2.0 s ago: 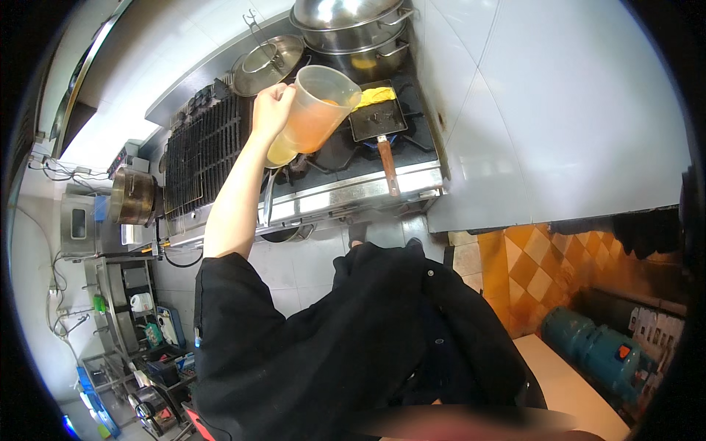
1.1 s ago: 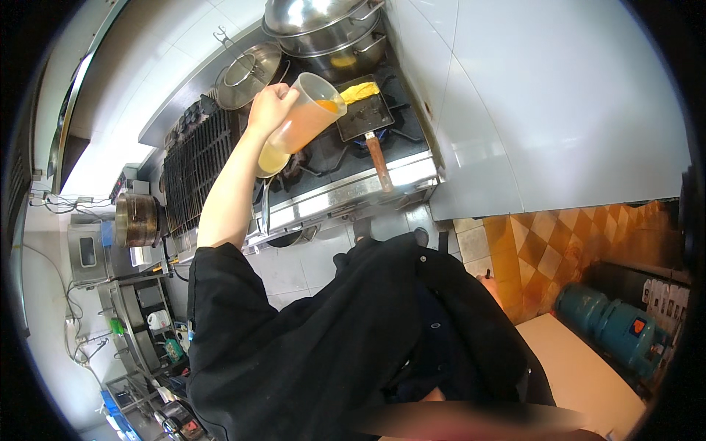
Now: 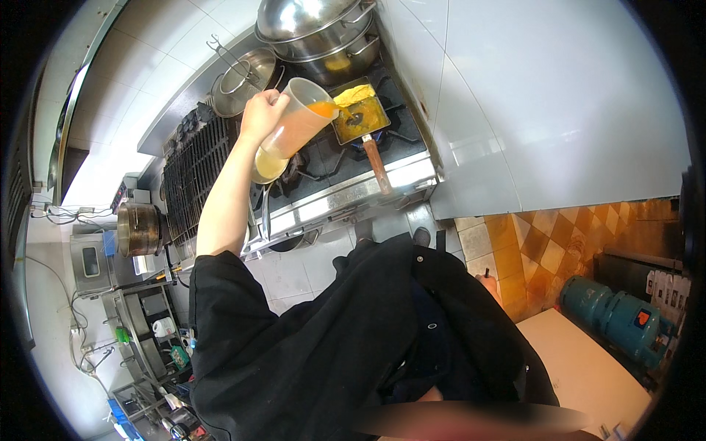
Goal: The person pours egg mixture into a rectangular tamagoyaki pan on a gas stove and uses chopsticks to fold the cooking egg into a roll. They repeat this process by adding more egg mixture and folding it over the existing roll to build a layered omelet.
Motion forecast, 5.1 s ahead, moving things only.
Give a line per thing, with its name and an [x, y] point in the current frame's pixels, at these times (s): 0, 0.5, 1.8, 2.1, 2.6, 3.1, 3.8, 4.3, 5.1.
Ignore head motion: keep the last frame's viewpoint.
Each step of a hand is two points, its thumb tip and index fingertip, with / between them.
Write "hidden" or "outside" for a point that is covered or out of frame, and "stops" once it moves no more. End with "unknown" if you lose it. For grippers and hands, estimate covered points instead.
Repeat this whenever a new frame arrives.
clear plastic pitcher of egg mixture: [298, 118] [292, 103] hidden hidden hidden hidden hidden hidden hidden
rectangular tamagoyaki pan with wooden handle: [359, 115] [359, 115] [359, 115] [359, 115] [359, 115] [359, 115] [369, 112] [369, 111] [378, 114]
black chopsticks: [487, 272] [488, 272] [422, 201] [424, 222] [447, 273] [476, 274] [509, 276] hidden hidden
yellow rolled omelet: [354, 96] [354, 96] [354, 96] [354, 96] [354, 96] [354, 96] [362, 97] [363, 97] [373, 101]
left hand: [285, 95]/[278, 104] [247, 92]/[260, 97] unknown
right hand: [477, 276]/[479, 281] [478, 275]/[480, 280] [410, 205]/[419, 208] [415, 222]/[422, 225] [436, 269]/[442, 272] [465, 276]/[467, 279] [501, 278]/[503, 283] [495, 283]/[497, 288] [493, 284]/[495, 288]

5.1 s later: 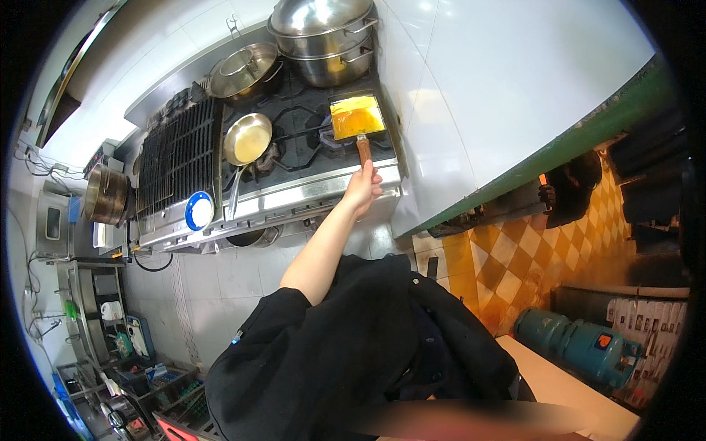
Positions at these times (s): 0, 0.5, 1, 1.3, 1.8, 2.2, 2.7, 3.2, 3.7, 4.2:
black chopsticks: hidden hidden hidden hidden [457, 284] [454, 286] [450, 290] [449, 287] [401, 184] [364, 120]
yellow rolled omelet: [354, 105] [354, 100] [359, 101] [359, 101] [359, 101] [359, 101] [359, 101] [351, 103] [354, 98] [342, 94]
left hand: [369, 160]/[378, 170] [365, 166]/[377, 177] [327, 256]/[323, 260] [313, 299]/[309, 303] [323, 267]/[319, 270] [323, 266]/[319, 266] [334, 233]/[338, 240] [369, 170]/[374, 176] [369, 183]/[375, 189] [384, 189]/[384, 191]
right hand: [448, 298]/[449, 303] [447, 300]/[448, 304] [444, 300]/[446, 304] [445, 300]/[446, 304] [445, 286]/[446, 289] [437, 301]/[438, 307] [441, 291]/[441, 297] [442, 287]/[442, 292] [414, 172]/[407, 192] [368, 117]/[369, 123]

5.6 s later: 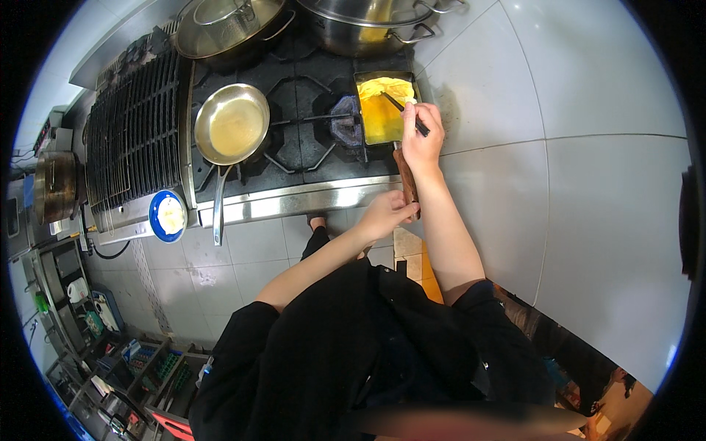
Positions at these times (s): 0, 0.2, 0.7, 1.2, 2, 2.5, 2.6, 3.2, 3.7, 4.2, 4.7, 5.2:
rectangular tamagoyaki pan with wooden handle: [386, 110] [387, 110] [391, 110] [389, 109] [393, 111] [413, 126] [417, 130] [429, 141] [437, 143] [454, 159] [461, 170] [470, 181]
black chopsticks: [405, 112] [407, 117] [422, 119] [426, 114] [430, 130] [446, 236] [452, 249] [470, 275] [474, 282] [478, 287] [480, 291] [471, 297]
yellow rolled omelet: [385, 88] [386, 88] [389, 87] [387, 87] [390, 89] [415, 106] [418, 110] [432, 124] [442, 124] [460, 140] [470, 152] [480, 163]
left hand: [419, 204]/[408, 212] [419, 204]/[406, 212] [415, 206]/[411, 210] [418, 205]/[409, 209] [407, 206]/[407, 209] [400, 198]/[405, 203] [400, 196]/[406, 202] [403, 180]/[410, 185] [395, 179]/[402, 185] [398, 185]/[401, 191] [392, 195]/[391, 201] [335, 228]/[340, 228]
right hand: [410, 106]/[407, 115] [413, 111]/[410, 120] [426, 116]/[426, 123] [428, 110]/[429, 115] [435, 130]/[434, 137] [452, 248]/[447, 252] [458, 260]/[451, 264] [473, 285]/[469, 287] [476, 289]/[472, 292] [479, 293]/[475, 296] [481, 299]/[478, 300] [473, 292]/[471, 296]

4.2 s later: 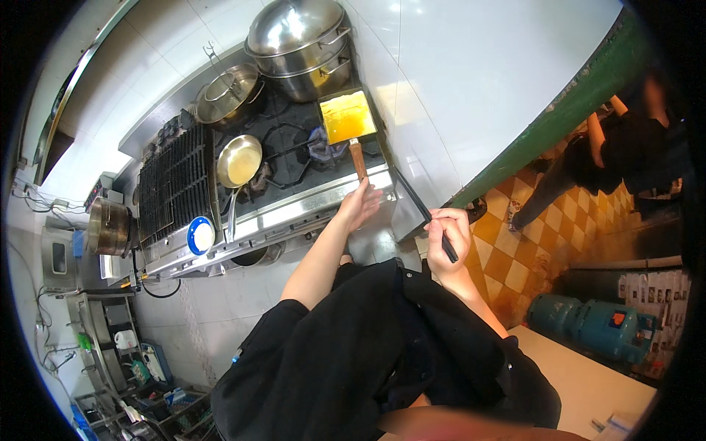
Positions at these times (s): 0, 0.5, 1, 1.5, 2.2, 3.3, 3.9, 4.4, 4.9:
rectangular tamagoyaki pan with wooden handle: [347, 117] [350, 119] [353, 119] [353, 125] [349, 136] stops
black chopsticks: [427, 215] [433, 219] [429, 231] [450, 221] [414, 240] [197, 338] [176, 323] [382, 349] [545, 321]
left hand: [365, 178]/[374, 186] [363, 188]/[371, 199] [329, 232]/[337, 234] [350, 177]/[358, 181] [345, 223]/[352, 230] [313, 404]/[318, 400] [231, 397]/[235, 396] [253, 336]/[255, 339] [356, 310]/[353, 314]
right hand: [431, 221]/[430, 227] [438, 228]/[438, 233] [427, 224]/[430, 232] [422, 219]/[447, 237] [411, 250]/[421, 224] [207, 351]/[192, 335] [177, 335]/[169, 322] [363, 347]/[379, 337] [539, 322]/[546, 321]

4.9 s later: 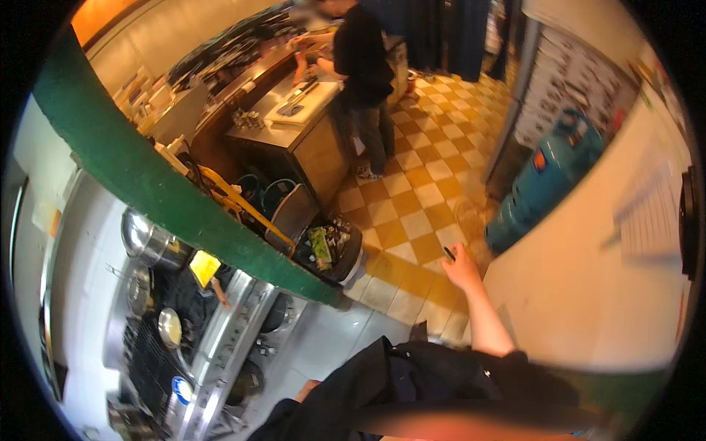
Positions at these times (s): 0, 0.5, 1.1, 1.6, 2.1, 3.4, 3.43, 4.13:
black chopsticks: [450, 255] [491, 186] [474, 88] [424, 21] [332, 10] hidden hidden outside
white paper tissue: hidden hidden [320, 14] [320, 14] [320, 14] [313, 29] [312, 27] outside
left hand: [323, 374]/[325, 379] [366, 248]/[367, 251] [406, 125]/[405, 130] [360, 106]/[361, 111] [307, 66]/[304, 71] [314, 63]/[312, 68] [315, 63]/[313, 67] [419, 72]/[419, 74]
right hand: [443, 261]/[453, 253] [487, 188]/[492, 189] [473, 89]/[476, 91] [422, 21]/[424, 20] [335, 13]/[334, 11] [317, 19]/[316, 18] [315, 18]/[315, 16] outside

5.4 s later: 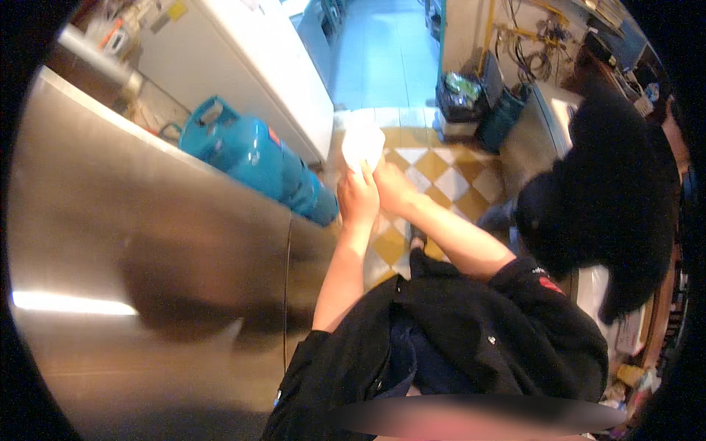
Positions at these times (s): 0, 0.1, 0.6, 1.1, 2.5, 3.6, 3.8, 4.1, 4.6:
black chopsticks: hidden hidden [379, 63] [370, 19] outside outside outside outside outside
white paper tissue: [363, 144] [370, 121] [327, 40] [385, 5] outside outside [269, 21] [273, 12] hidden
left hand: [365, 161]/[361, 160] [370, 131]/[369, 134] [324, 42]/[332, 54] [381, 11]/[383, 8] outside [290, 1]/[291, 4] [265, 25]/[256, 28] [284, 4]/[281, 5] outside/[395, 1]
right hand: [364, 179]/[366, 159] [365, 149]/[368, 131] [379, 69]/[376, 56] [372, 22]/[374, 12] outside outside outside outside outside

